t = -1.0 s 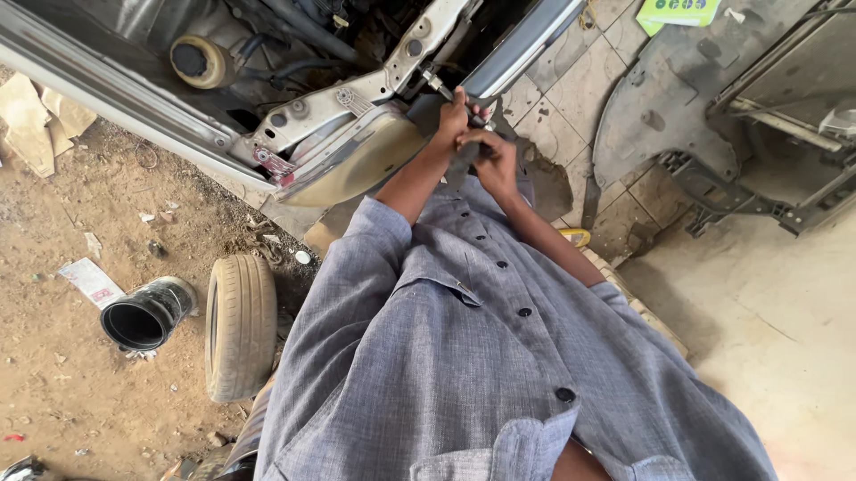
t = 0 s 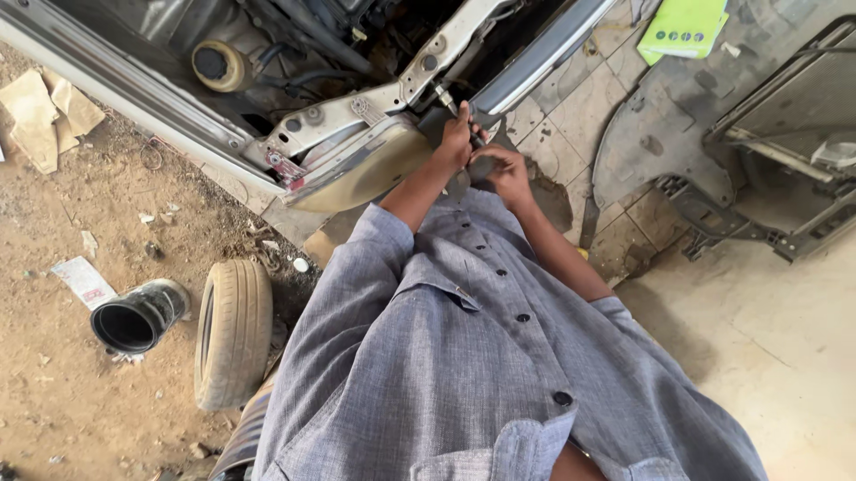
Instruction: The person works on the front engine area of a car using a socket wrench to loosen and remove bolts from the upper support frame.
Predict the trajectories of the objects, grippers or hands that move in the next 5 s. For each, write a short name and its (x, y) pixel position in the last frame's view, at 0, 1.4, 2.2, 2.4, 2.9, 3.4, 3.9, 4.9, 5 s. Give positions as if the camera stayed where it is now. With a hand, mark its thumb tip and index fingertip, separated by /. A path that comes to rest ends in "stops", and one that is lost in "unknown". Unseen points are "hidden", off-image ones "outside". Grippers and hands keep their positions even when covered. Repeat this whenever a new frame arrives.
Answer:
left hand: (463, 99)/(471, 119) (473, 105)/(475, 119) (476, 114)/(480, 132) (476, 115)/(480, 138) (463, 102)/(468, 119) (464, 106)/(467, 124) stops
right hand: (485, 175)/(476, 161) (488, 158)/(475, 147) (451, 64)/(448, 63) (458, 58)/(452, 54) (464, 57)/(460, 46) (468, 51)/(465, 43) stops

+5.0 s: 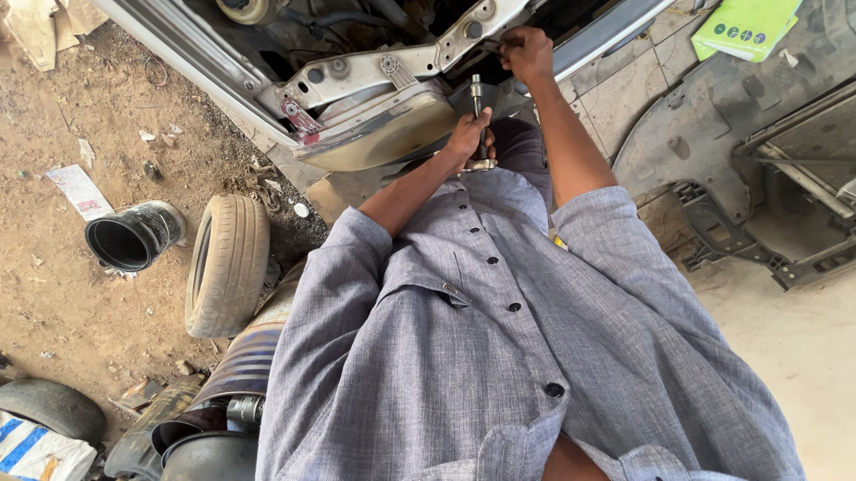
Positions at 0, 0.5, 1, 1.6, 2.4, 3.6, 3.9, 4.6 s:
socket wrench with extension: (480, 131) (478, 128) (478, 128) (476, 128) (475, 128) (555, 130) (613, 86) (616, 5)
small metal bolt: (496, 47) (492, 51) (493, 49) (494, 50) (493, 49) (641, 89) (692, 57) outside
left hand: (487, 107)/(486, 126) (487, 104)/(485, 123) (487, 103)/(484, 123) (485, 102)/(479, 123) (484, 104)/(479, 124) (577, 113)/(565, 128) (636, 61)/(622, 80) outside/(625, 17)
right hand: (505, 48)/(505, 39) (503, 55)/(500, 50) (500, 52)/(503, 48) (502, 52)/(508, 48) (512, 45)/(501, 44) (642, 90)/(641, 87) (684, 49)/(678, 52) outside

